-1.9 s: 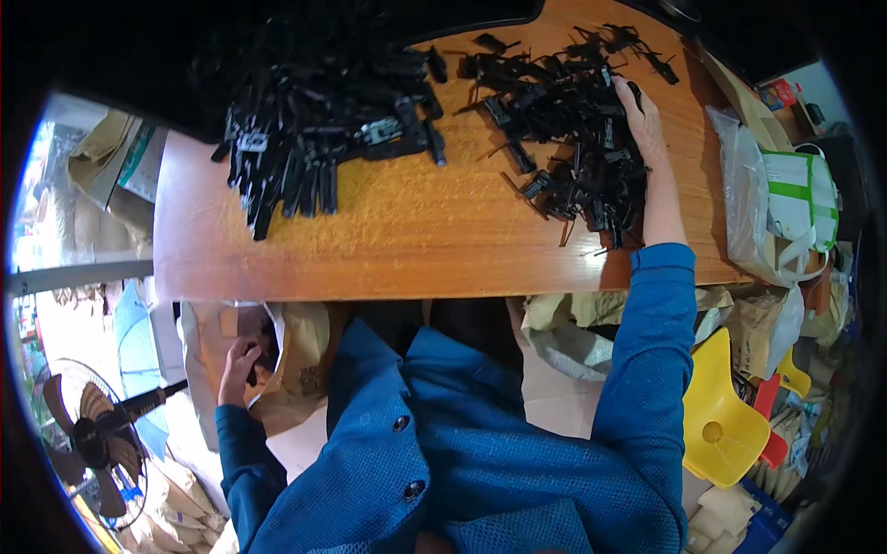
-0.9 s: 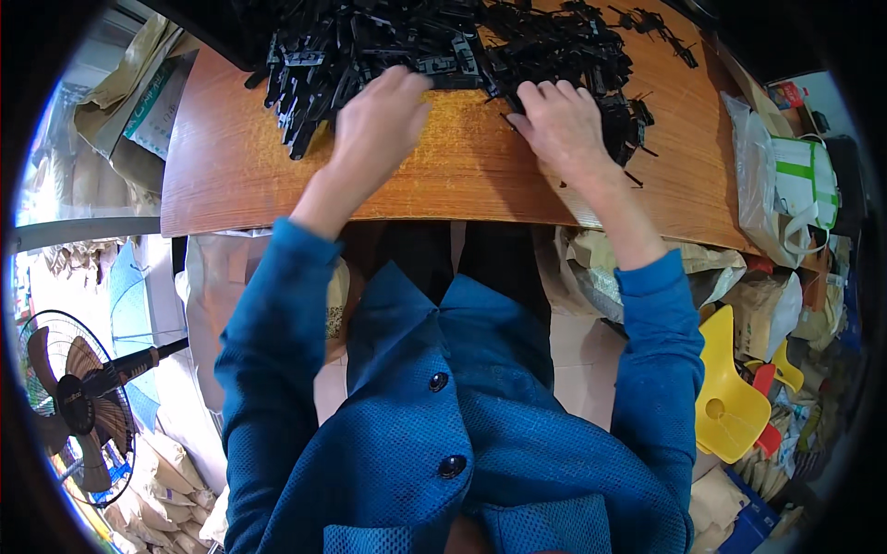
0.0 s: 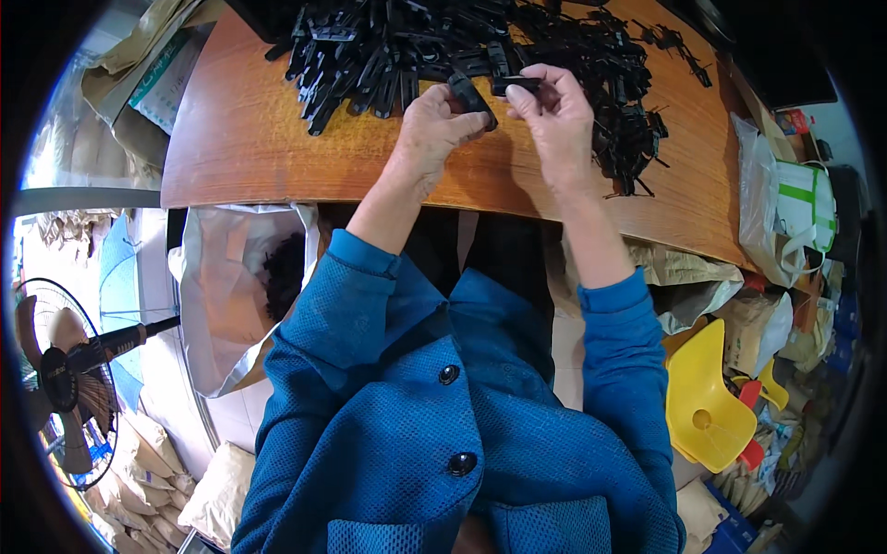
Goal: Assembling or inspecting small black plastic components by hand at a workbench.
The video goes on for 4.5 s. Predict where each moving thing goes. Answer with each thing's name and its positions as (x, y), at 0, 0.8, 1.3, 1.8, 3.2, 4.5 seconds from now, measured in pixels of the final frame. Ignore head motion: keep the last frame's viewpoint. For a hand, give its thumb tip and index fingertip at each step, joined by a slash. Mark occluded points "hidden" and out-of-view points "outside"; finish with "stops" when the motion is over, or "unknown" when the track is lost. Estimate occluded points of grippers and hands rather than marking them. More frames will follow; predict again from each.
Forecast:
black plastic housing: (471, 101) (470, 129) (461, 130) (483, 117) (460, 155) (439, 187)
black plastic lever with pins: (516, 86) (492, 147) (484, 131) (519, 118) (464, 162) (449, 185)
black plastic housing: hidden hidden hidden hidden (480, 100) (456, 136)
black plastic lever with pins: hidden hidden hidden hidden (513, 105) (472, 146)
left hand: (487, 115)/(479, 95) (467, 119)/(474, 125) (456, 102)/(463, 107) (515, 97)/(512, 91) (496, 122)/(477, 96) (459, 142)/(456, 124)
right hand: (510, 89)/(521, 73) (488, 146)/(490, 134) (495, 149)/(498, 121) (509, 129)/(515, 123) (519, 118)/(530, 101) (471, 153)/(487, 121)

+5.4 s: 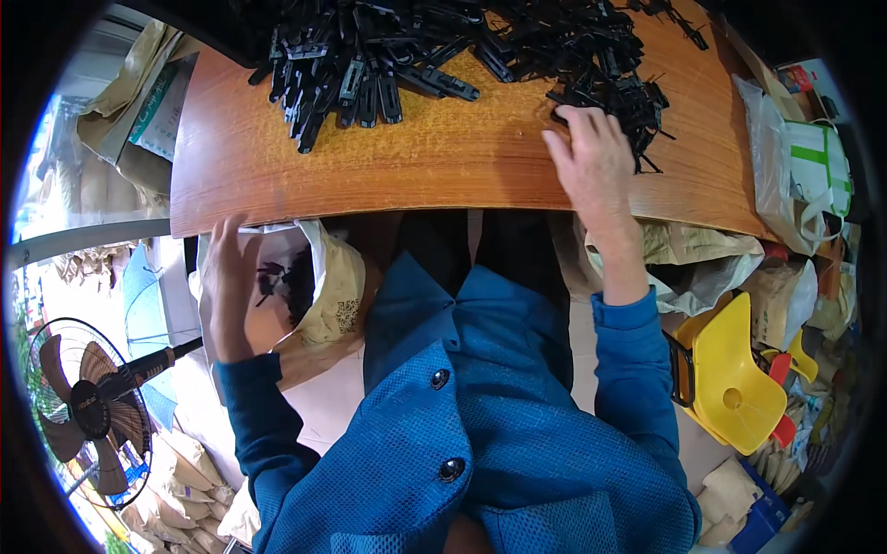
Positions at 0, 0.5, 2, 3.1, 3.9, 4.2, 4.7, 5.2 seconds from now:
black plastic housing: (452, 86) (465, 81) (435, 131) (475, 98) (407, 167) (405, 180) (405, 155) (416, 192)
black plastic lever with pins: hidden hidden (454, 144) (477, 104) (409, 184) (408, 196) hidden hidden
black plastic housing: hidden hidden hidden (501, 63) (429, 126) (418, 138) (423, 127) (420, 131)
black plastic lever with pins: hidden hidden hidden (555, 75) (496, 104) (488, 102) (434, 133) (437, 145)
left hand: (256, 239)/(249, 219) (442, 82)/(453, 67) (443, 128)/(439, 111) (503, 70)/(490, 61) (428, 141)/(418, 124) (427, 153)/(413, 143) (429, 151)/(413, 142) (429, 136)/(424, 127)
right hand: (548, 137)/(558, 113) (578, 134)/(556, 114) (454, 146)/(465, 140) (547, 90)/(569, 88) (509, 118)/(516, 107) (494, 110)/(507, 105) (441, 146)/(445, 132) (445, 156)/(443, 142)

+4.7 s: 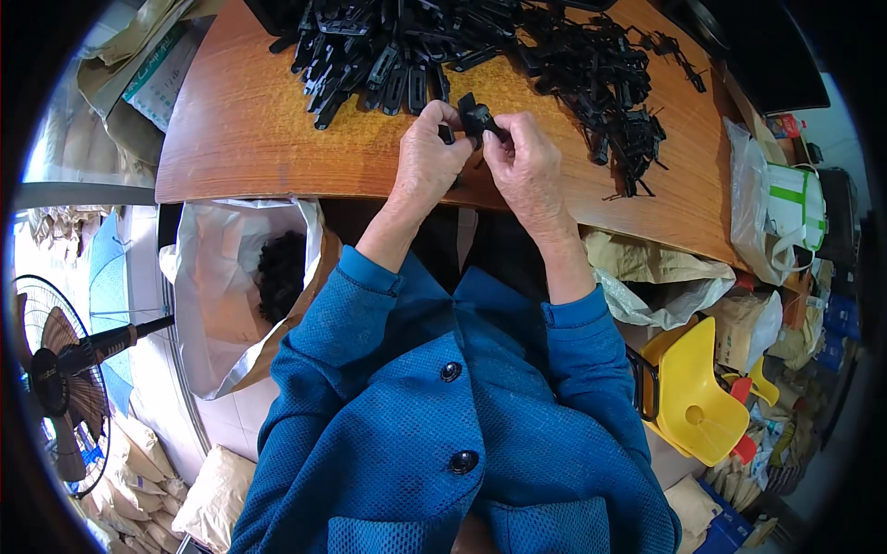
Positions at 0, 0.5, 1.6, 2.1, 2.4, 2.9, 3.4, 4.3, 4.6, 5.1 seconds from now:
black plastic housing: (446, 138) (455, 175) (421, 154) (361, 150) hidden hidden hidden hidden hidden hidden
black plastic lever with pins: hidden hidden (427, 165) (366, 158) hidden hidden hidden hidden hidden hidden
black plastic housing: (470, 115) (472, 117) (433, 114) (379, 115) (207, 233) hidden hidden hidden hidden hidden
black plastic lever with pins: (486, 122) (486, 133) (446, 124) (393, 129) (217, 248) hidden hidden hidden hidden hidden
black plastic housing: hidden hidden hidden hidden hidden hidden hidden (452, 116) (441, 127) (454, 142)
black plastic lever with pins: hidden hidden hidden hidden hidden (529, 102) (545, 97) (503, 120) (467, 142) (471, 151)
left hand: (472, 139)/(457, 128) (480, 124)/(472, 116) (439, 116)/(429, 106) (367, 115)/(357, 103) (212, 225)/(205, 212) (351, 105)/(359, 88) (459, 85)/(466, 76) (452, 134)/(447, 107) (452, 151)/(440, 134) (454, 167)/(458, 144)
right hand: (489, 135)/(499, 123) (491, 145)/(497, 131) (436, 139)/(450, 121) (417, 124)/(430, 86) (518, 57)/(535, 38) (574, 63)/(573, 57) (561, 113)/(540, 95) (518, 127)/(503, 108) (489, 143)/(467, 132) (487, 151)/(468, 143)

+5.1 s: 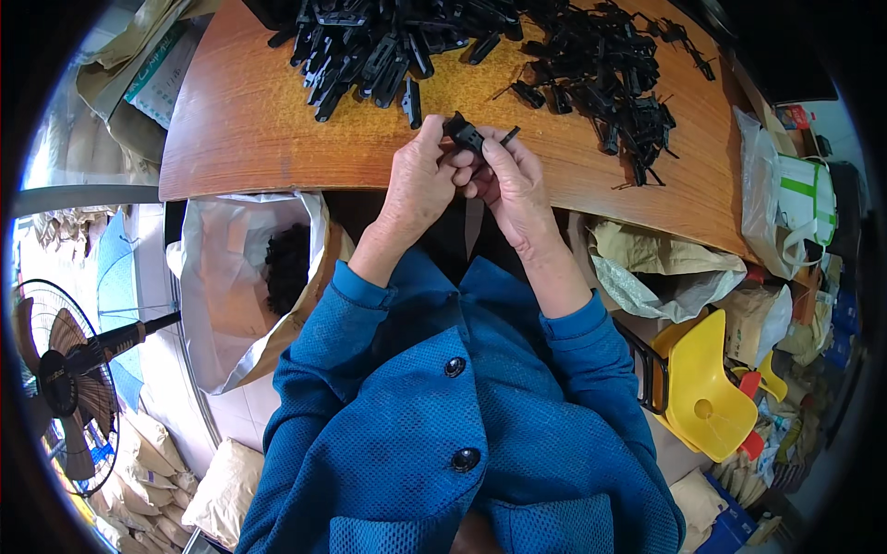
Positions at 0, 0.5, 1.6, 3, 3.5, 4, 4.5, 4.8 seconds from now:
black plastic housing: (456, 130) (438, 136) hidden (450, 230) hidden hidden hidden hidden
black plastic lever with pins: (473, 140) (461, 144) hidden (455, 241) hidden hidden hidden hidden
black plastic housing: (412, 104) (412, 104) (449, 60) (466, 157) (437, 148) (224, 219) hidden hidden
black plastic lever with pins: (528, 94) (528, 94) (549, 61) (499, 161) (470, 156) (236, 232) hidden hidden
black plastic lever with pins: hidden hidden hidden hidden hidden hidden (549, 67) (564, 39)
left hand: (456, 156)/(459, 133) (453, 142)/(438, 122) (446, 67)/(443, 58) (470, 148)/(480, 164) (445, 153)/(433, 158) (236, 213)/(228, 209) (395, 79)/(382, 66) (384, 79)/(376, 82)
right hand: (489, 139)/(470, 131) (468, 142)/(462, 132) (550, 62)/(543, 38) (497, 172)/(496, 150) (460, 166)/(459, 142) (562, 103)/(549, 70) (553, 77)/(545, 56) (573, 41)/(552, 31)

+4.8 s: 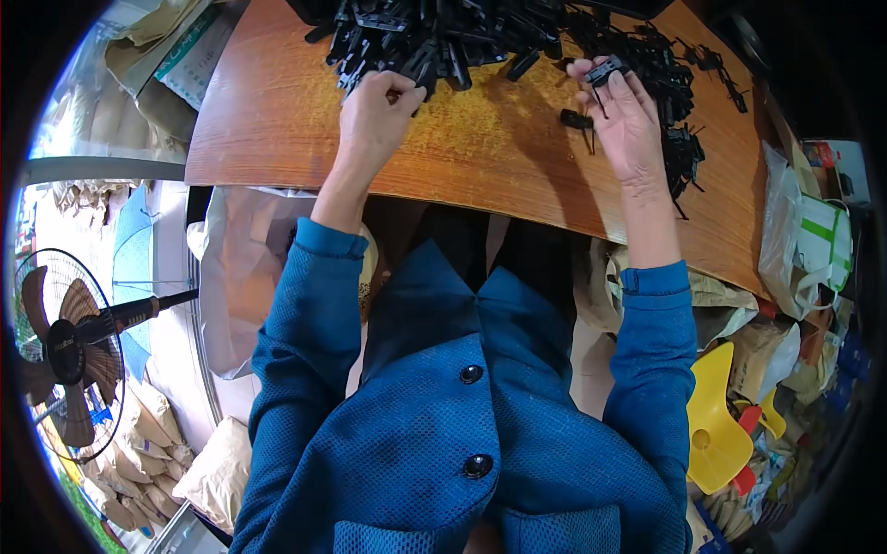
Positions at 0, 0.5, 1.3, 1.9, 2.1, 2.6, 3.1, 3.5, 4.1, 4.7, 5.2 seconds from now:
black plastic housing: (398, 94) (423, 142) (467, 195) (487, 142) (499, 126) (496, 130) (493, 134) (461, 192) (448, 219) hidden hidden
black plastic lever with pins: (603, 72) (486, 157) (478, 201) (502, 157) (520, 145) (504, 144) (487, 143) (459, 204) hidden hidden hidden
black plastic housing: hidden (521, 63) (521, 63) (521, 63) (521, 63) (523, 71) (526, 81) (495, 131) (502, 155) (507, 151) (474, 145)
black plastic lever with pins: (577, 120) (577, 120) (577, 120) (577, 120) (577, 120) (571, 115) (591, 109) (536, 128) (506, 177) (528, 160) (506, 154)
left hand: (422, 93)/(414, 95) (408, 136)/(416, 141) (474, 181)/(459, 192) (500, 148)/(485, 144) (520, 134)/(505, 133) (546, 69)/(544, 55) (530, 89)/(527, 80) (478, 144)/(494, 129) (482, 160)/(500, 157) (535, 165)/(523, 162) (497, 146)/(491, 148)
right hand: (612, 76)/(592, 62) (485, 161)/(471, 135) (480, 213)/(482, 198) (503, 173)/(508, 149) (518, 157)/(525, 145) (595, 124)/(601, 110) (613, 115)/(605, 106) (556, 150)/(545, 134) (522, 193)/(517, 161) (542, 172)/(543, 153) (510, 162)/(516, 133)

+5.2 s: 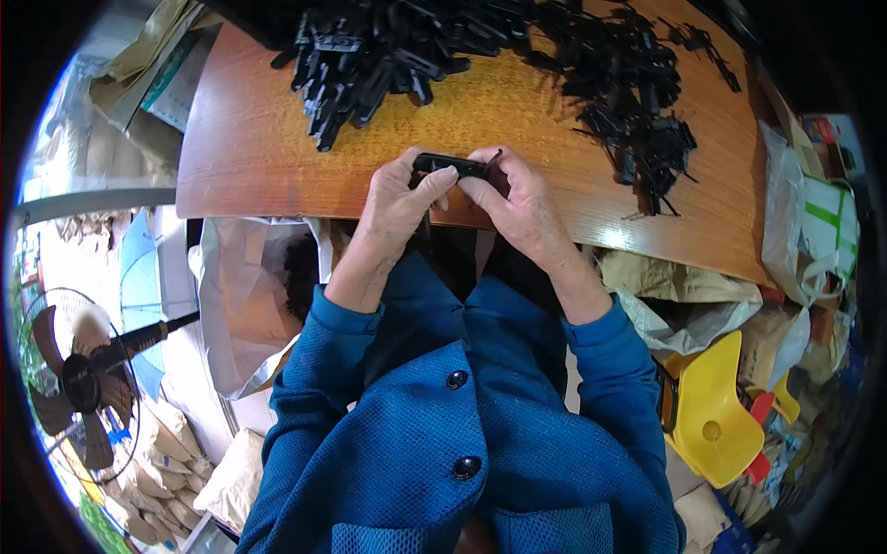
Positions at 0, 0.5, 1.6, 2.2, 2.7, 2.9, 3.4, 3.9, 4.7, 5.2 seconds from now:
black plastic housing: hidden hidden (349, 165) (380, 183) (434, 159) (441, 180) (386, 197) (336, 215) (343, 243) (366, 252)
black plastic lever with pins: hidden hidden (384, 173) (403, 210) (459, 180) (460, 200) (399, 211) (343, 223) hidden hidden
black plastic housing: hidden hidden hidden hidden hidden hidden hidden (353, 155) (360, 186) (389, 205)
black plastic lever with pins: hidden hidden hidden hidden hidden hidden hidden (512, 91) (370, 209) (400, 207)
left hand: (449, 176)/(446, 176) (262, 237)/(251, 217) (339, 171)/(343, 164) (386, 189)/(379, 172) (446, 169)/(444, 144) (436, 163)/(440, 160) (381, 119)/(365, 109) (349, 161)/(345, 161) (345, 183)/(356, 187) (384, 185)/(394, 196)
right hand: (468, 189)/(474, 157) (567, 79)/(546, 61) (402, 180)/(394, 161) (404, 202)/(405, 186) (452, 188)/(462, 181) (506, 198)/(509, 171) (612, 140)/(598, 113) (514, 109)/(515, 85) (392, 211)/(367, 192) (418, 223)/(399, 203)

